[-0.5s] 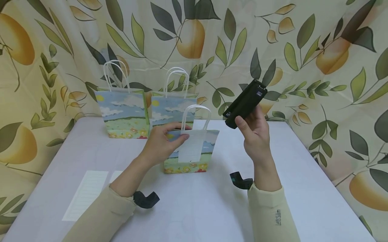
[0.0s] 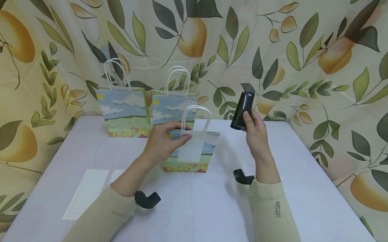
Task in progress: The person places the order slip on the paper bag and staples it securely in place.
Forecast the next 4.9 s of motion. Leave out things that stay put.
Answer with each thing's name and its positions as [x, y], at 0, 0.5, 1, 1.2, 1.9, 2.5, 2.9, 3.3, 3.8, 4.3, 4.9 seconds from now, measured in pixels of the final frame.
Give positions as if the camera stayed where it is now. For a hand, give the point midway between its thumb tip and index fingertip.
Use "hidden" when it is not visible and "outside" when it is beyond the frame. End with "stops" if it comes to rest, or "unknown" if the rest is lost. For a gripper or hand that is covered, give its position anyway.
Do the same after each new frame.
black stapler: [243, 111] [246, 120] [243, 123] [243, 126] [243, 135] [241, 135] [242, 136] [247, 137] stops
landscape-print paper bag with stapled slip: [190, 151] [190, 151] [190, 151] [190, 151] [190, 151] [189, 151] [189, 151] [191, 151] [192, 151] [191, 151] [203, 146]
left hand: [198, 134] [198, 134] [199, 134] [198, 134] [199, 134] [199, 134] [198, 134] [194, 126] [191, 126] [186, 150] [192, 148]
right hand: [252, 107] [255, 115] [255, 119] [254, 121] [253, 132] [253, 134] [256, 134] [249, 122] [220, 150] [214, 155] [225, 146]

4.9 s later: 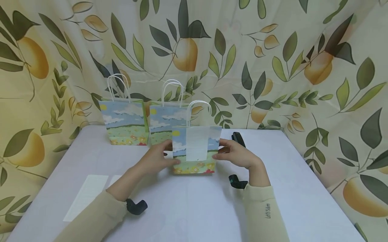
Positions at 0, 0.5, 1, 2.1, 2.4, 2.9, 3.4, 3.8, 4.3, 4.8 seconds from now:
landscape-print paper bag with stapled slip: [195, 151] [210, 144] [214, 140] [212, 130] stops
left hand: [186, 153] [195, 150] [204, 151] [205, 141] [205, 141] [204, 144] [190, 146] [172, 140] [158, 137] [157, 135]
right hand: [218, 151] [230, 146] [235, 139] [230, 133] [228, 133] [241, 128] [240, 125] [220, 128] [199, 136] [195, 141]

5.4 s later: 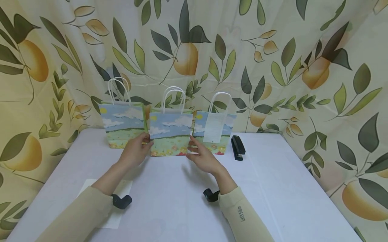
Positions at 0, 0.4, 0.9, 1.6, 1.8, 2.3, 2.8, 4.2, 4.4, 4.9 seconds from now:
landscape-print paper bag: [170, 134] [170, 137] [174, 146] [178, 158] [179, 159] [179, 161] [179, 164] stops
left hand: [160, 141] [159, 143] [162, 152] [164, 166] [165, 163] [173, 142] [165, 151] [168, 152] [174, 151] [167, 153]
right hand: [195, 144] [195, 144] [202, 135] [202, 144] [202, 145] [202, 147] [202, 150] stops

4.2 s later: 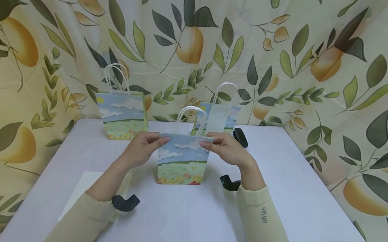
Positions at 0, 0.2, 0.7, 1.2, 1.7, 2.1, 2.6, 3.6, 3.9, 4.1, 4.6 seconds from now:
white order slip: [120, 190] [120, 190] [120, 190] [120, 190] [120, 190] [120, 190] [120, 190] [118, 199] [119, 200] [122, 199] [136, 191]
left hand: [171, 146] [177, 146] [169, 147] [165, 143] [151, 157] [135, 173] [126, 180] [127, 176] [128, 177] [127, 174] [137, 169]

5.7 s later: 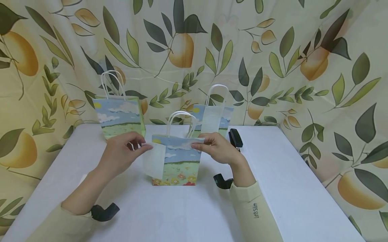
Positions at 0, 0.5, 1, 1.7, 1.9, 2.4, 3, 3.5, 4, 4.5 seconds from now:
white order slip: [154, 161] [159, 158] [169, 157] [175, 155] stops
left hand: [155, 147] [160, 145] [172, 138] [179, 141] [178, 142] [179, 143] [181, 146] [182, 146] [182, 147] [174, 151]

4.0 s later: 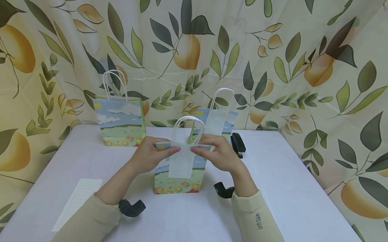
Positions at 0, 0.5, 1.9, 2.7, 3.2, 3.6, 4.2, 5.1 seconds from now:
black stapler: [238, 145] [238, 145] [238, 145] [238, 145] [237, 146] [237, 146] [235, 145] [247, 128]
left hand: [186, 151] [178, 156] [176, 155] [176, 154] [177, 155] [180, 155] [184, 153] [186, 153]
right hand: [199, 147] [199, 148] [218, 132] [247, 131] [251, 141] [248, 145] [244, 144] [257, 127]

